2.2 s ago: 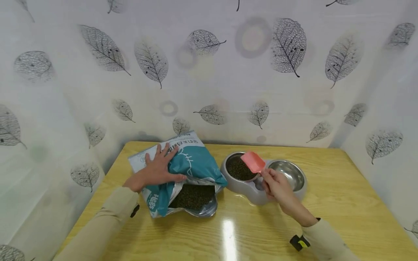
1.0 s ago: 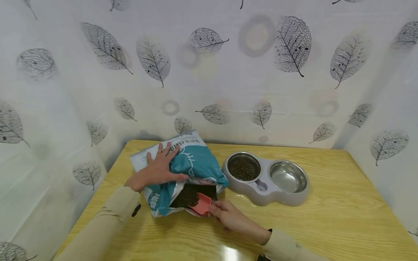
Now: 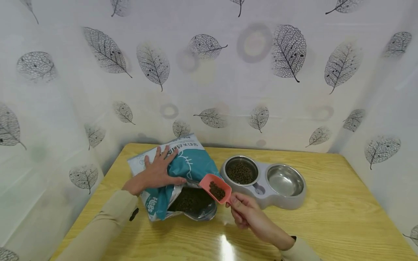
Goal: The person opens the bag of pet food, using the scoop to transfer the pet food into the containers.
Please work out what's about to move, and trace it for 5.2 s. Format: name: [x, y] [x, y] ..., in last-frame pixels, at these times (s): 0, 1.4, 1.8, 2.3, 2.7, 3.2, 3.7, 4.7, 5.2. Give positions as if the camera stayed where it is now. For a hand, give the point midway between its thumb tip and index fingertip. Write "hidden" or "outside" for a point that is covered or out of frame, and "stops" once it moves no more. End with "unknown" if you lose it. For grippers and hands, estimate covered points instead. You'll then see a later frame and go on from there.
pink plastic scoop: [218, 191] [288, 177] [294, 177] [292, 175] [271, 178] [235, 200] [212, 207] [205, 208] [207, 205]
right hand: [229, 204] [295, 184] [299, 190] [297, 185] [280, 191] [248, 211] [219, 217] [211, 214] [216, 212]

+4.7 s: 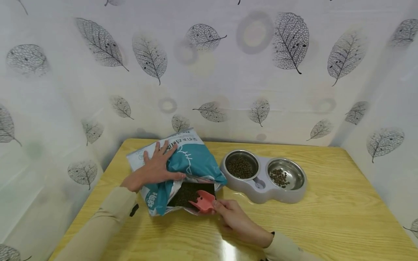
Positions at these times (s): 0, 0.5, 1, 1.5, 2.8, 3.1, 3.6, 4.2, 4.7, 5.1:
pink plastic scoop: [205, 203] [206, 201] [209, 189] [230, 178] [295, 173] [298, 172] [300, 172] [271, 177] [230, 196] [213, 205]
right hand: [211, 209] [215, 208] [222, 201] [241, 189] [301, 182] [304, 186] [305, 184] [281, 190] [244, 206] [224, 211]

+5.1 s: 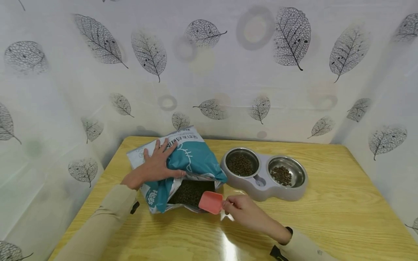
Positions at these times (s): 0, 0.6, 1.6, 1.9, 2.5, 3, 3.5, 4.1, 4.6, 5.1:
pink plastic scoop: [213, 203] [204, 202] [209, 195] [217, 183] [248, 172] [285, 169] [295, 172] [298, 168] [259, 180] [221, 200]
right hand: [224, 209] [211, 206] [221, 205] [232, 197] [258, 184] [292, 177] [299, 182] [303, 180] [271, 192] [233, 208]

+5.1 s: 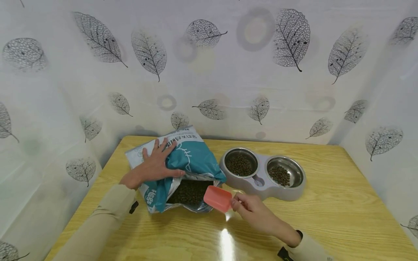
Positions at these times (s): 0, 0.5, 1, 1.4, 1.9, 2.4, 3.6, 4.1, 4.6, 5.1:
pink plastic scoop: [220, 199] [210, 205] [200, 201] [201, 200] [209, 197] [218, 182] [290, 171] [299, 170] [299, 170] [288, 169]
right hand: [232, 207] [217, 211] [207, 207] [207, 206] [218, 204] [231, 195] [295, 181] [303, 182] [304, 184] [294, 181]

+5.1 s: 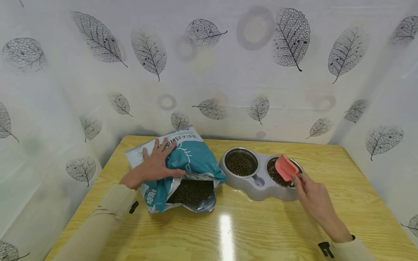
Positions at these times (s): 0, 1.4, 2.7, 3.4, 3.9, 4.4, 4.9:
pink plastic scoop: [288, 169] [237, 193] [204, 199] [206, 196] [212, 184] [231, 176] [270, 167]
right hand: [294, 181] [248, 204] [210, 205] [215, 203] [225, 197] [242, 187] [277, 176]

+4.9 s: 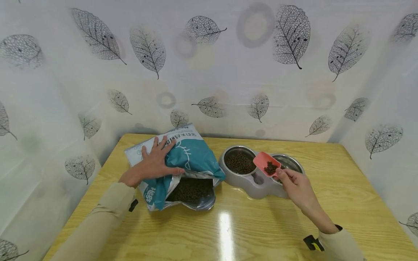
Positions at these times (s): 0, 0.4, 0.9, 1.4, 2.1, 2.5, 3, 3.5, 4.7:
pink plastic scoop: [269, 165] [291, 168] [288, 172] [288, 168] [228, 192] [210, 202] [202, 200] [200, 196] [213, 184]
right hand: [277, 175] [297, 176] [294, 182] [293, 178] [240, 200] [216, 208] [208, 206] [206, 203] [225, 194]

